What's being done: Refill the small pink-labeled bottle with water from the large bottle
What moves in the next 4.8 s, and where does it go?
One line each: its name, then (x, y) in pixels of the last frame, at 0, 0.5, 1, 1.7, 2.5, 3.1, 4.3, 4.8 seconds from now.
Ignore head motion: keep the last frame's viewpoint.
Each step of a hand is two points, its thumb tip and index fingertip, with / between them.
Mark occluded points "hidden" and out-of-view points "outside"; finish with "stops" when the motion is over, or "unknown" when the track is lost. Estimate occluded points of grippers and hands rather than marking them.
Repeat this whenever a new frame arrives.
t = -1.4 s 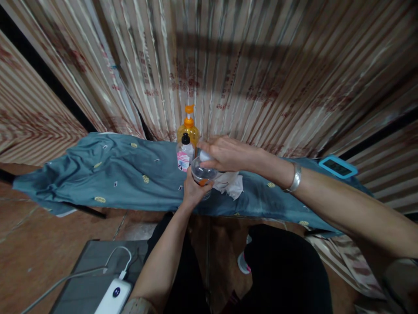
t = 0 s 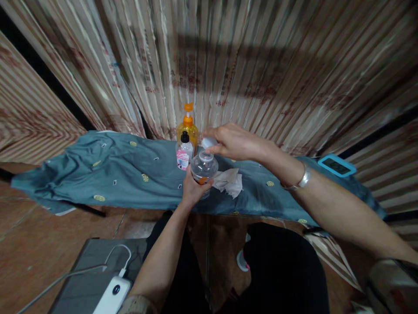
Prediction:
white bottle cap: (208, 142) (260, 178) (263, 185) stops
small pink-labeled bottle: (184, 154) (184, 154) (184, 154) (184, 153) (237, 207) (244, 179) (247, 176) (247, 176)
black bottle cap: (185, 137) (185, 137) (185, 137) (184, 138) (234, 189) (256, 161) (261, 158) (260, 158)
left hand: (212, 181)/(197, 165) (212, 181)/(197, 164) (192, 173)/(182, 159) (195, 158)/(175, 147) (247, 225)/(228, 191) (251, 194)/(240, 173) (252, 191)/(242, 169) (252, 190)/(242, 169)
right hand: (208, 151)/(204, 142) (254, 175)/(254, 174) (263, 184)/(264, 183) (272, 190)/(277, 186) (268, 188)/(268, 182) (244, 163)/(245, 161) (253, 163)/(255, 155) (252, 164)/(257, 156)

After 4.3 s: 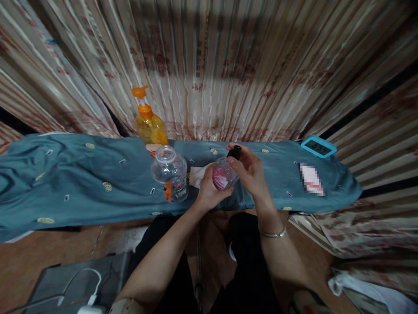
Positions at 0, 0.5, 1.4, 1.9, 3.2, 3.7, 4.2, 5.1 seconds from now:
small pink-labeled bottle: (225, 174) (224, 173) (226, 173) (226, 173) (226, 172) (220, 169) (220, 169) (239, 163)
black bottle cap: (235, 153) (235, 153) (238, 153) (238, 153) (250, 152) (251, 167) (248, 168) hidden
right hand: (227, 159)/(229, 148) (226, 160)/(233, 149) (228, 159)/(235, 150) (228, 159)/(237, 153) (250, 152)/(247, 155) (248, 164)/(249, 164) (246, 162)/(250, 159) (235, 166)/(242, 161)

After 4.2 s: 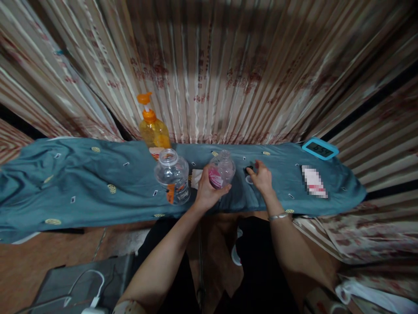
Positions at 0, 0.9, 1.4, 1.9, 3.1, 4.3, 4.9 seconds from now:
small pink-labeled bottle: (221, 171) (240, 166) (238, 165) (239, 165) (248, 165) hidden (222, 168)
white tissue: (197, 178) (197, 178) (197, 178) (208, 179) (208, 179) (209, 185) (209, 185)
left hand: (230, 186)/(215, 166) (238, 195)/(223, 167) (197, 218)/(188, 199) (221, 187)/(220, 174) (212, 189)/(219, 185) (202, 206)/(205, 201) (188, 187)/(150, 165)
right hand: (247, 165)/(251, 161) (237, 169)/(243, 163) (237, 163)/(242, 160) (238, 164)/(241, 164) (246, 165)/(249, 164) unknown

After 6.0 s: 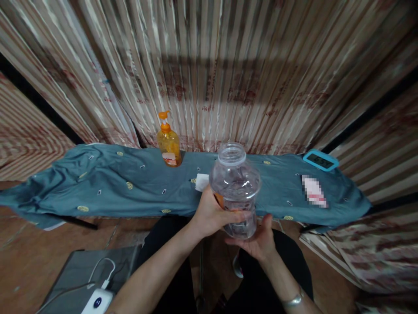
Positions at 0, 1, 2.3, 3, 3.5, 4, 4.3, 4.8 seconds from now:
large clear water bottle: (236, 191) (265, 188) (249, 196) (253, 197) (254, 194) (258, 194) stops
left hand: (255, 216)/(241, 187) (233, 182)/(212, 157) (220, 181)/(211, 163) stops
right hand: (268, 213)/(234, 210) (282, 207)/(260, 202) (269, 209)/(259, 205) (274, 214)/(263, 206) (276, 214)/(265, 205) (280, 218)/(269, 207) (282, 217)/(272, 202) (286, 220)/(273, 203)

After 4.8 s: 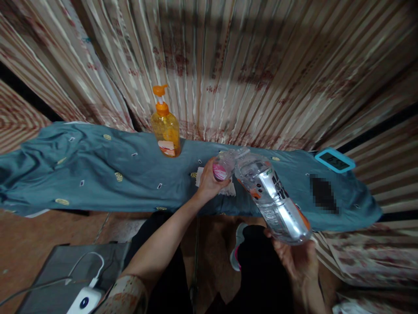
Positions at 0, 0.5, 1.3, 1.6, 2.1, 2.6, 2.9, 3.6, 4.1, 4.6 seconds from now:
large clear water bottle: (274, 198) (276, 198) (277, 199) (278, 199) (280, 199) stops
right hand: (309, 240)/(288, 212) (304, 241)/(291, 211) (306, 242)/(290, 218) (306, 242)/(292, 216) (308, 240)/(291, 219) (310, 242)/(295, 221) (309, 242)/(295, 219) (309, 243)/(297, 218) stops

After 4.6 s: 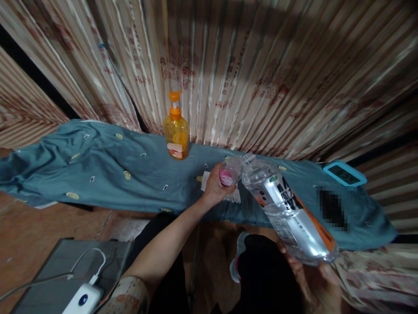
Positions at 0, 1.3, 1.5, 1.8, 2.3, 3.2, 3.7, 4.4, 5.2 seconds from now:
right hand: (317, 255)/(304, 228) (318, 255)/(303, 234) (317, 255)/(303, 232) (318, 256)/(305, 234) (316, 255)/(303, 234) (316, 257)/(300, 229) (316, 255)/(301, 234) (313, 259)/(302, 236) (311, 264)/(304, 235)

